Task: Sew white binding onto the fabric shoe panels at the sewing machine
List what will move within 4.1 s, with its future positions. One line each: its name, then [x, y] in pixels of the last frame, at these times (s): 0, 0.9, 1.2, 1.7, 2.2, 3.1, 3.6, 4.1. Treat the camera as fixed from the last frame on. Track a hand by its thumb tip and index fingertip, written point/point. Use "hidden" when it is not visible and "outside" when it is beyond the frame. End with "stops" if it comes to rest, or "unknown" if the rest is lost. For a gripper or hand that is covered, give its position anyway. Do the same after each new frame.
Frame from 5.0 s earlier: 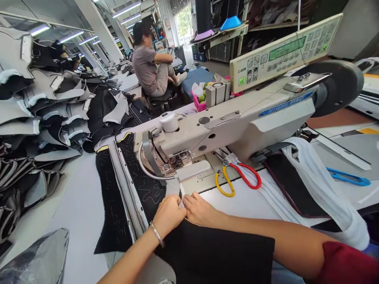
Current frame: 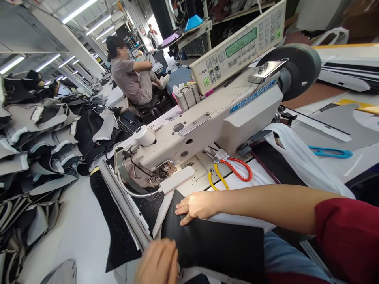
black and grey fabric panel: [163, 233] [156, 240] [145, 237] [144, 232] [143, 233] [133, 237] [143, 225] [130, 247]
right hand: [193, 215]/[182, 226] [185, 215]/[177, 222] [172, 222]/[171, 218] [171, 228]/[172, 225] [173, 213]/[172, 210] [179, 228]/[181, 228] [175, 229]/[168, 221] [175, 230]/[172, 229]

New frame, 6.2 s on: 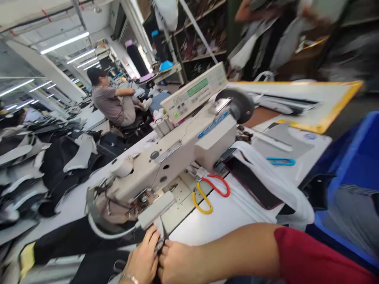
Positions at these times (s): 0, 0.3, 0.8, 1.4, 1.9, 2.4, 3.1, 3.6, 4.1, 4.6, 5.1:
black and grey fabric panel: [101, 256] outside outside outside outside outside outside outside outside outside outside
left hand: [143, 264]/[157, 241] [145, 268]/[154, 245] [141, 267]/[151, 246] [149, 252]/[154, 236] [150, 240]/[153, 227] [154, 243]/[156, 227] [153, 243]/[154, 227] [151, 241]/[153, 230] [152, 242]/[155, 228] [153, 239]/[156, 229] [151, 237]/[153, 230]
right hand: outside/[157, 278] outside/[160, 281] outside/[159, 279] [162, 272]/[162, 267] [160, 265]/[159, 259] [164, 277]/[164, 271] [163, 276]/[163, 269] [164, 279]/[163, 270] [165, 275]/[164, 271] [163, 273]/[160, 267] [166, 270]/[164, 268]

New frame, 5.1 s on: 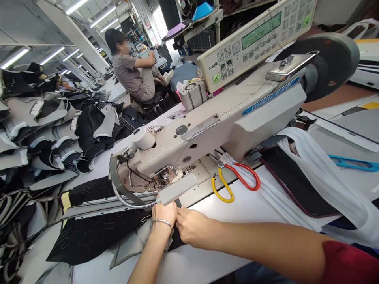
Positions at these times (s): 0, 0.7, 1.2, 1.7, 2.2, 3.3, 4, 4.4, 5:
left hand: [170, 202]/[172, 195] [171, 201]/[173, 197] [171, 200]/[172, 199] [171, 201]/[172, 193] [171, 201]/[173, 193] [172, 203]/[176, 196] [171, 196]/[173, 194] [171, 195]/[173, 195] [167, 216]/[171, 215]
right hand: [182, 231]/[180, 229] [183, 231]/[180, 229] [181, 230]/[180, 228] [182, 230]/[179, 227] [181, 233]/[180, 229] [184, 243]/[185, 242] [183, 235]/[183, 229] [185, 241]/[183, 234] [179, 241]/[174, 226]

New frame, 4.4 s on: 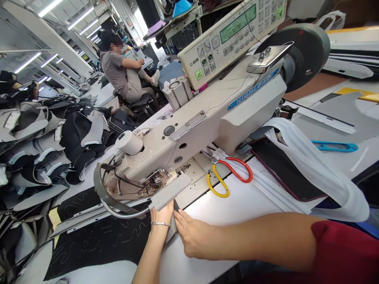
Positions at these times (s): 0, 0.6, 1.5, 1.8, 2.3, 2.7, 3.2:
black and grey fabric panel: [102, 231] [103, 236] [96, 231] [95, 225] [87, 221] [87, 220] [90, 217]
left hand: [168, 198]/[170, 197] [165, 220]/[169, 218] [164, 205]/[167, 197] [162, 210]/[169, 205] [159, 200]/[166, 197] [158, 198]/[164, 195] [145, 204]/[144, 192]
right hand: [185, 243]/[183, 235] [179, 243]/[173, 228] [171, 224]/[167, 214] [173, 230]/[167, 217] [170, 221]/[162, 211] [171, 217]/[162, 216] [174, 215]/[164, 216]

